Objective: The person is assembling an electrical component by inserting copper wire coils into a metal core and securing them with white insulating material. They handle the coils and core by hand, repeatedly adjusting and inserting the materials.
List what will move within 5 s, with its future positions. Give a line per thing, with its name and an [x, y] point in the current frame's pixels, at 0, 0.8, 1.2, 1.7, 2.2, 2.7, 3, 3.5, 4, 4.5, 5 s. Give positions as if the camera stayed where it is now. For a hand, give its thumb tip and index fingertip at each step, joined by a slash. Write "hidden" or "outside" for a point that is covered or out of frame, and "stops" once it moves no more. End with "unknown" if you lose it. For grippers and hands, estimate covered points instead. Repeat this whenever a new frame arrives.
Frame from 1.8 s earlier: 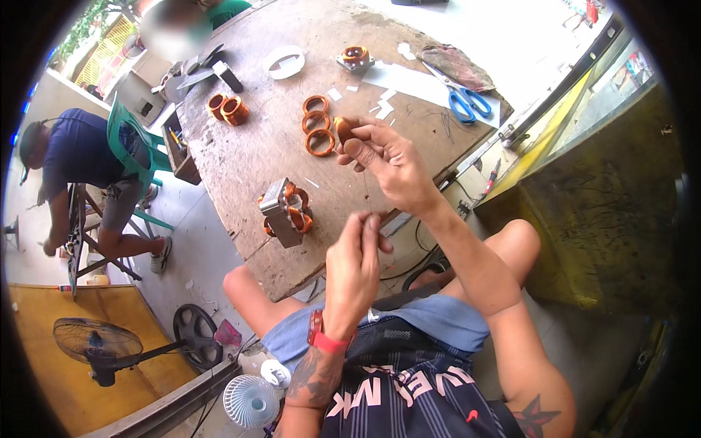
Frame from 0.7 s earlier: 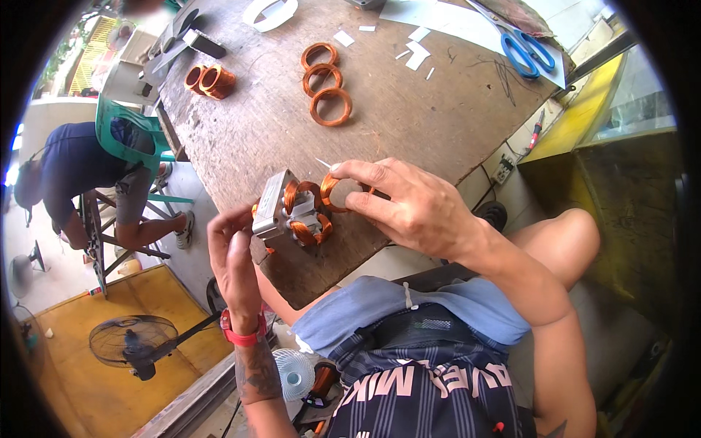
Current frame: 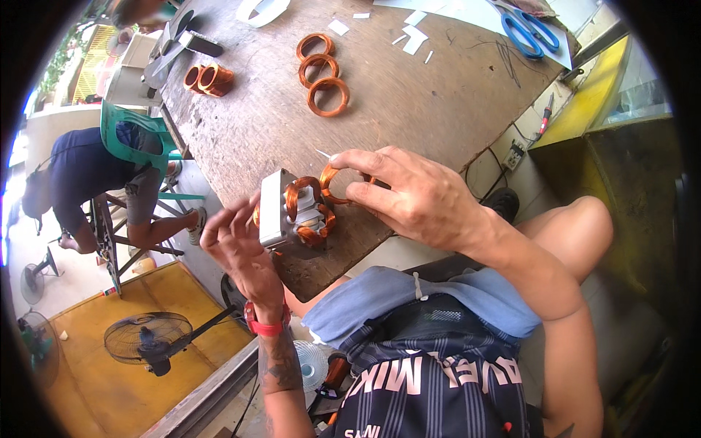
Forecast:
copper wire coil: [345, 183] [346, 180] [341, 179] [337, 186] [333, 201] [327, 201] [320, 200] [320, 201] [310, 212] hidden hidden
left hand: [238, 245]/[231, 201] [273, 239]/[280, 217] [274, 238]/[285, 218] [275, 240]/[280, 210] [278, 236]/[279, 207] [282, 229]/[279, 202] [286, 226]/[281, 203] [290, 234]/[293, 203] [279, 227]/[278, 201] [279, 234]/[273, 203] [281, 229]/[280, 202]
right hand: [369, 200]/[360, 192] [365, 200]/[356, 191] [365, 202]/[356, 191] [361, 204]/[351, 194] [359, 212]/[342, 199] [358, 215]/[341, 198] [350, 217]/[342, 201] [351, 210]/[335, 204] [334, 222]/[316, 205] [328, 216]/[311, 199] [326, 211]/[316, 197]

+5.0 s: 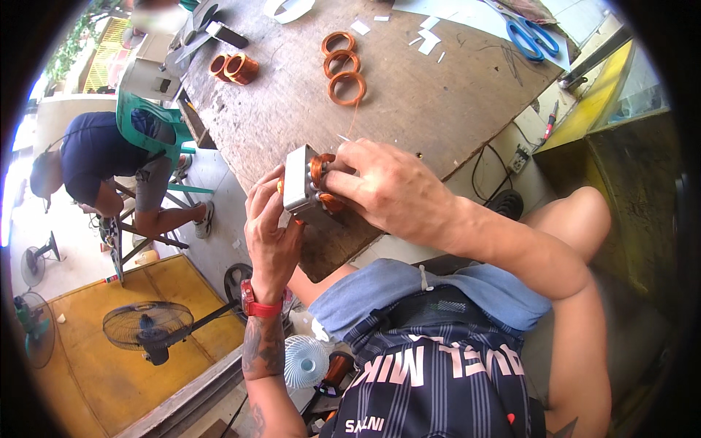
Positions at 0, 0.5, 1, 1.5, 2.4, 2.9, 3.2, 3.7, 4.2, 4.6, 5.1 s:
small white insulation piece: hidden hidden hidden hidden hidden hidden hidden hidden [463, 145] [546, 138] [486, 170]
small white insulation piece: hidden hidden hidden hidden hidden hidden hidden hidden [432, 35] [445, 51] [447, 213]
left hand: [297, 211]/[298, 184] [292, 215]/[293, 187] [295, 213]/[294, 181] [287, 217]/[286, 196] [307, 193]/[301, 167] [292, 201]/[282, 168] [296, 193]/[288, 165] [275, 202]/[267, 181] [430, 214]/[446, 188] [470, 87]/[434, 63] [426, 204]/[424, 195]
right hand: [343, 191]/[335, 176] [342, 193]/[338, 177] [348, 188]/[340, 178] [364, 191]/[348, 177] [336, 176]/[327, 165] [331, 179]/[328, 145] [333, 176]/[332, 148] [387, 101]/[402, 72] [475, 169]/[470, 145] [546, 150]/[550, 132] [496, 168]/[493, 156]

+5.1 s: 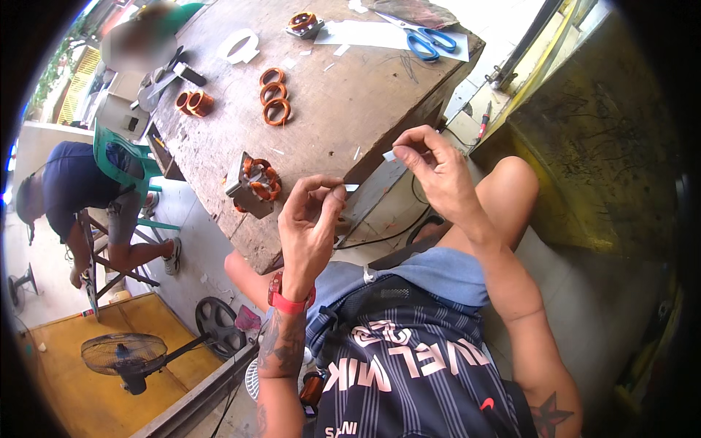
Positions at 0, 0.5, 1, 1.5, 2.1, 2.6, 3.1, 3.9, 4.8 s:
small white insulation piece: [390, 155] [344, 203] [331, 220] [329, 229] [321, 235] [316, 235] [304, 253] hidden [306, 154]
small white insulation piece: [350, 188] [335, 206] [325, 225] [323, 232] [315, 238] [310, 238] [299, 252] hidden hidden
left hand: [339, 190]/[339, 184] [337, 216]/[329, 198] [329, 231]/[320, 213] [326, 242]/[317, 223] [322, 244]/[310, 232] [315, 242]/[304, 234] [303, 261]/[287, 241] [259, 219]/[249, 198] [278, 225]/[249, 195]
right hand: [397, 152]/[395, 143] [344, 195]/[345, 192] [335, 219]/[333, 208] [343, 236]/[333, 217] [332, 236]/[325, 225] [324, 235]/[319, 221] [322, 245]/[311, 236] [289, 178]/[301, 166] [299, 173]/[300, 154]

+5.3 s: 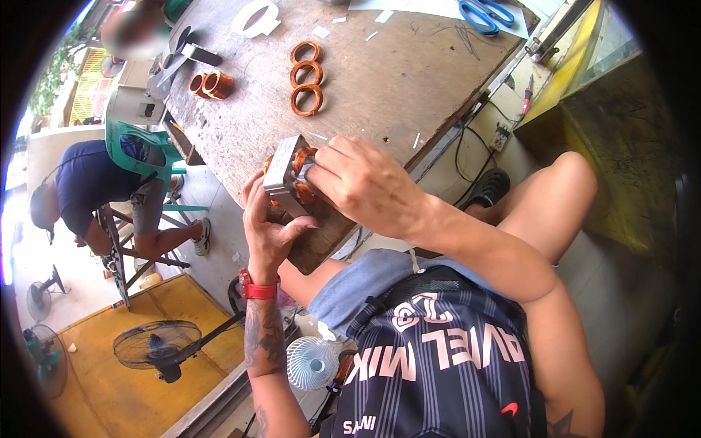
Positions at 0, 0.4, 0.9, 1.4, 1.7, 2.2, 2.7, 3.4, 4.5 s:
metal stator core with copper windings: [290, 173] [297, 174] [294, 174] [294, 175] [295, 175] [295, 175] [295, 175] [294, 174] [304, 165]
small white insulation piece: [343, 152] [335, 161] [325, 173] [332, 174] [327, 184] [323, 187] [320, 188] [311, 187] hidden
left hand: [322, 220]/[286, 177] [320, 223]/[286, 176] [312, 222]/[291, 183] [311, 220]/[292, 187] [314, 223]/[294, 187] [318, 222]/[294, 183] [317, 225]/[294, 189] [319, 225]/[276, 176] [304, 215]/[294, 207]
right hand: [319, 185]/[321, 176] [381, 121]/[376, 114] [344, 196]/[330, 174] [345, 188]/[335, 165] [342, 197]/[334, 174] [339, 197]/[334, 180] [341, 191]/[332, 178] [347, 202]/[329, 188] [363, 259]/[363, 249]

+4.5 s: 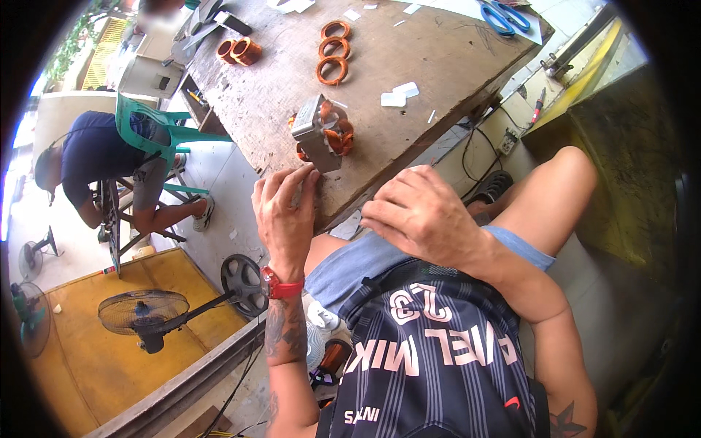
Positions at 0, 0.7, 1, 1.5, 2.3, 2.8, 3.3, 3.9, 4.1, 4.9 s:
metal stator core with copper windings: [321, 132] [315, 134] [308, 137] stops
left hand: [314, 180]/[306, 172] [295, 151]/[293, 125] [293, 142]/[295, 121] [256, 152]/[251, 142] [318, 138]/[303, 99] [308, 134]/[300, 96] [308, 134]/[299, 97] [309, 134]/[300, 97] [308, 133]/[300, 96] [317, 137]/[306, 99]
right hand: [370, 224]/[372, 212] [358, 112]/[362, 98] [335, 136]/[345, 110] [328, 137]/[339, 108] [329, 135]/[340, 113] [349, 134]/[351, 114] [346, 132]/[350, 116] [346, 134]/[349, 117] [346, 134]/[342, 113] [361, 142]/[347, 118]

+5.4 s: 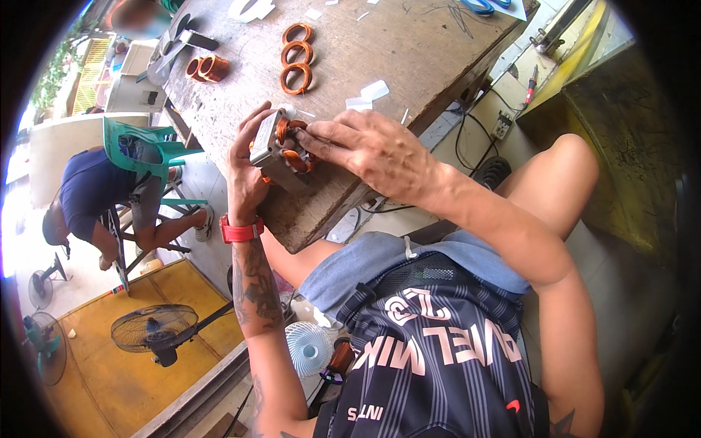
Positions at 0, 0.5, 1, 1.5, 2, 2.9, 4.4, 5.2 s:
left hand: [285, 148]/[270, 109] [281, 155]/[266, 116] [304, 179]/[254, 133] [296, 169]/[218, 112] [286, 138]/[239, 109] [266, 157]/[258, 82] [235, 112]/[256, 89] [258, 173]/[251, 150]
right hand: [335, 156]/[307, 134] [334, 149]/[324, 133] [366, 227]/[373, 219] [430, 123]/[445, 111] [278, 170]/[278, 116] [338, 269]/[319, 260] [336, 139]/[303, 115] [390, 85]/[380, 73]

